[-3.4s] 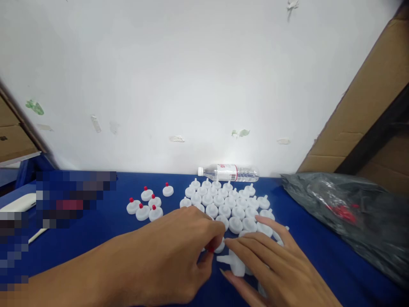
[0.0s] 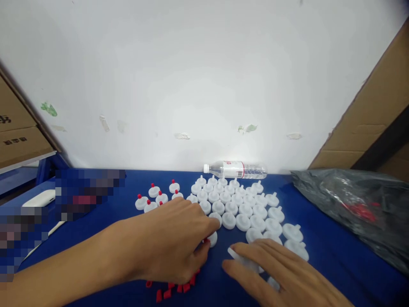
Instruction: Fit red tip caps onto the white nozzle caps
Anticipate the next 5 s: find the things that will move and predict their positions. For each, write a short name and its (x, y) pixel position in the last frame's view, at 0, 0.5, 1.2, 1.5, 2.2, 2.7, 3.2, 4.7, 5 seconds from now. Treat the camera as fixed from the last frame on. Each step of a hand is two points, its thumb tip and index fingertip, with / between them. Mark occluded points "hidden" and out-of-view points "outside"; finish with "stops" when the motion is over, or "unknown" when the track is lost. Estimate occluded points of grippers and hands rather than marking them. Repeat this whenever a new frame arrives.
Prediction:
white nozzle cap: (245, 260) (244, 253) (252, 244) (253, 251) (186, 192) (183, 200) (179, 208) (174, 205) (174, 205)
white nozzle cap: (211, 238) (211, 238) (211, 238) (211, 238) (211, 238) (211, 238) (210, 241) (224, 257) (236, 258)
red tip cap: hidden (213, 231) (230, 232) (205, 208) (177, 182) (178, 190) (178, 197) (172, 198) (172, 198)
left hand: (204, 242)/(199, 248) (211, 239)/(216, 252) (232, 235)/(237, 244) (223, 249)/(225, 266) (178, 188)/(185, 193) unknown
right hand: (243, 280)/(228, 265) (249, 259)/(240, 248) (258, 257)/(250, 252) (261, 266)/(249, 271) (227, 285)/(218, 258) (220, 306)/(208, 257) (220, 299)/(210, 262) (228, 283)/(223, 259) (247, 262)/(233, 262)

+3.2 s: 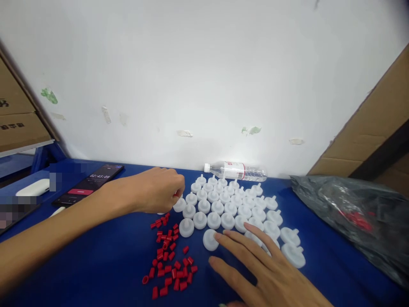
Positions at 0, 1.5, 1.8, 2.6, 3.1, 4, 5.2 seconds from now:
white nozzle cap: (212, 240) (227, 257) (239, 258) (247, 251) (235, 244) hidden (164, 181)
white nozzle cap: (187, 227) (187, 227) (187, 227) (187, 227) (187, 227) (187, 227) (218, 254)
red tip cap: hidden hidden hidden (228, 233) (215, 223) hidden (163, 175)
left hand: (168, 197)/(167, 205) (198, 249)/(201, 257) (229, 230)/(230, 239) (236, 241)/(225, 255) (225, 226)/(218, 236) (171, 182)/(169, 184) (213, 244)/(195, 251)
right hand: (218, 298)/(209, 261) (228, 283)/(222, 258) (248, 263)/(233, 262) (253, 265)/(252, 279) (249, 268)/(253, 273) (257, 262)/(233, 261) (237, 270)/(233, 240)

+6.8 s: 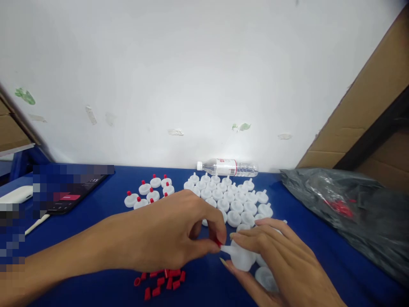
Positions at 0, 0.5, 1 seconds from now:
white nozzle cap: (241, 254) (243, 252) (220, 193)
red tip cap: (219, 244) (224, 240) (203, 186)
left hand: (217, 248)/(223, 252) (221, 243)/(216, 259) (207, 188)/(210, 190)
right hand: (236, 253)/(234, 242) (242, 253)/(237, 241) (245, 245)/(238, 221)

